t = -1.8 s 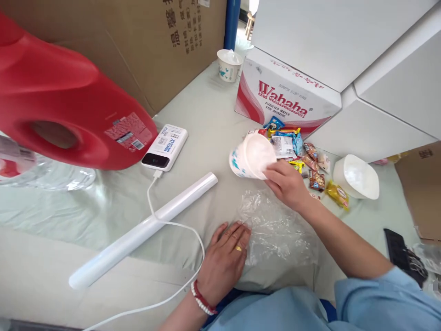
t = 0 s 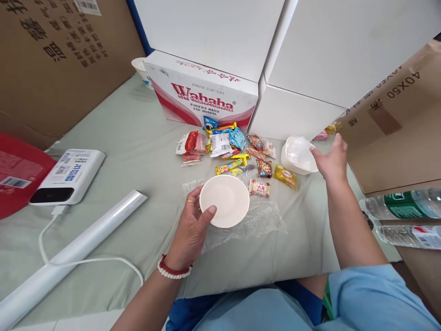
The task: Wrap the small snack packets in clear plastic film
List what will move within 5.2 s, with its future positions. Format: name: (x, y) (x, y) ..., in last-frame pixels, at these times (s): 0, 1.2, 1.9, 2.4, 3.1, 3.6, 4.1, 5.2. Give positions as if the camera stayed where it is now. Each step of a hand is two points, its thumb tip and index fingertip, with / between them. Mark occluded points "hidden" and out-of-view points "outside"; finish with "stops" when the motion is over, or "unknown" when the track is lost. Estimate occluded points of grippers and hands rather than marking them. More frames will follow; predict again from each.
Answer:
paper cup with teal print: (142, 71) (142, 71) (142, 71) (137, 69) (140, 138) (328, 127) (335, 141) (304, 149)
left hand: (215, 202)/(206, 187) (211, 250)/(215, 230) (173, 260)/(180, 241) (177, 250)/(184, 243) (172, 258)/(179, 238) (177, 257)/(182, 239) (176, 254)/(179, 239) (176, 254)/(179, 238)
right hand: (307, 149)/(329, 133) (331, 149)/(330, 151) (153, 143)/(149, 134) (133, 79)/(141, 62) (166, 151)/(169, 154) (326, 139)/(335, 143) (334, 151)/(342, 149) (312, 146)/(314, 148)

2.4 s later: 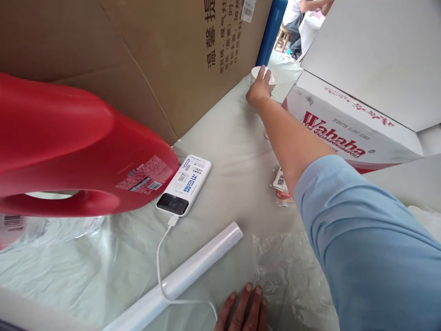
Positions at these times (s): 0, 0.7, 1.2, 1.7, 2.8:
paper cup with teal print: (263, 81) (292, 188) outside outside outside
left hand: (261, 312)/(266, 303) (261, 329)/(270, 303) (263, 327)/(273, 305) (265, 324)/(268, 303) (265, 323)/(267, 300)
right hand: (250, 88)/(264, 73) (310, 210)/(303, 208) outside outside outside

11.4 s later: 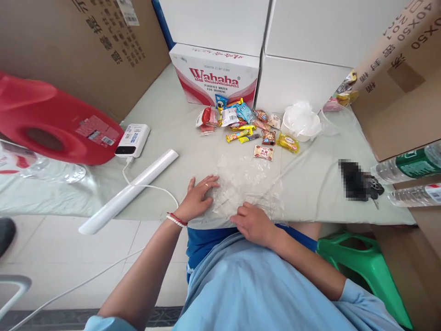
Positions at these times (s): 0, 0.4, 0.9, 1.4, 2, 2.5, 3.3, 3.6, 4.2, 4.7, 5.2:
clear plastic film sheet: (247, 188) (252, 186) (245, 181) (235, 183) stops
bunch of yellow snack bars: (241, 136) (241, 136) (241, 136) (236, 137) (249, 145) (240, 134) (236, 188) (231, 186) (240, 186) (233, 188) (241, 182)
left hand: (208, 199)/(220, 187) (224, 185)/(234, 180) (226, 197)/(226, 180) (227, 206)/(229, 187) (226, 205)/(228, 188) (226, 205)/(228, 188) (228, 206)/(223, 180) (228, 206)/(225, 181) (228, 206)/(226, 181) (228, 206)/(226, 182) (207, 208)/(218, 192)
right hand: (237, 223)/(232, 223) (231, 222)/(223, 215) (242, 215)/(234, 210) (242, 138)/(237, 132) (253, 151)/(247, 140) (243, 142)/(246, 129) (241, 190)/(238, 178) (236, 199)/(232, 180) (249, 176)/(246, 171) (237, 198)/(231, 180) (253, 213)/(243, 181)

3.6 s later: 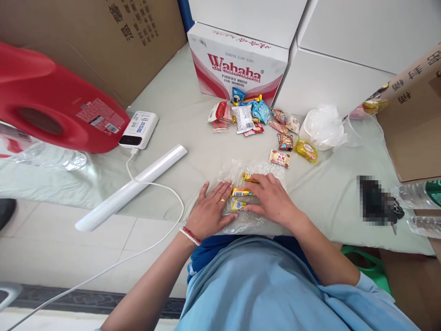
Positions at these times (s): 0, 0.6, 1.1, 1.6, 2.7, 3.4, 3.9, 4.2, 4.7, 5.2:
clear plastic film sheet: (249, 198) (249, 198) (249, 198) (249, 198) (251, 188) (245, 190) (251, 193) (252, 191) (251, 191) (248, 200)
bunch of yellow snack bars: (243, 193) (252, 193) (244, 195) (255, 192) (254, 192) (251, 195) (256, 201) (259, 200) (258, 199) (245, 200)
left hand: (236, 213)/(235, 186) (236, 214)/(237, 187) (237, 214)/(237, 187) (215, 215)/(228, 198) (222, 183)/(220, 186) (214, 186)/(212, 183) (246, 202)/(254, 194) (249, 200)/(254, 192) (250, 199)/(253, 191) (217, 193)/(222, 191)
right hand: (246, 208)/(243, 186) (262, 183)/(258, 177) (247, 206)/(242, 185) (265, 228)/(258, 191) (261, 187)/(261, 173) (253, 184)/(248, 186) (251, 182)/(248, 185) (253, 173)/(251, 172) (253, 179)/(254, 179) (252, 210)/(246, 211)

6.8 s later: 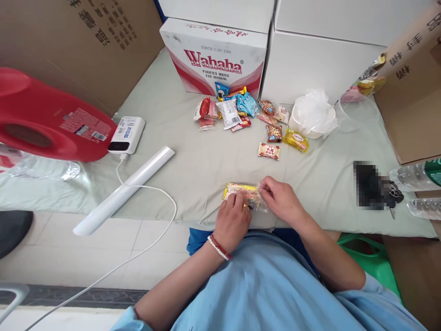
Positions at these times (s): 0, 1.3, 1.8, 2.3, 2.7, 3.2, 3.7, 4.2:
clear plastic film sheet: (248, 196) (301, 180) (323, 149) (343, 119) stops
bunch of yellow snack bars: (244, 196) (301, 180) (323, 149) (343, 119) stops
small crumpled plastic film piece: hidden hidden hidden (318, 131) (327, 130) (258, 190) (255, 197) (255, 200)
small plastic film wad: hidden hidden hidden hidden (286, 114) (273, 132) stops
left hand: (246, 207)/(247, 193) (257, 217)/(262, 209) (230, 205)/(232, 200) (228, 206)/(232, 199) (228, 207)/(232, 202) (262, 197)/(257, 200) (246, 197)/(238, 202) (249, 193)/(255, 199)
right hand: (260, 190)/(259, 192) (313, 174)/(313, 168) unknown

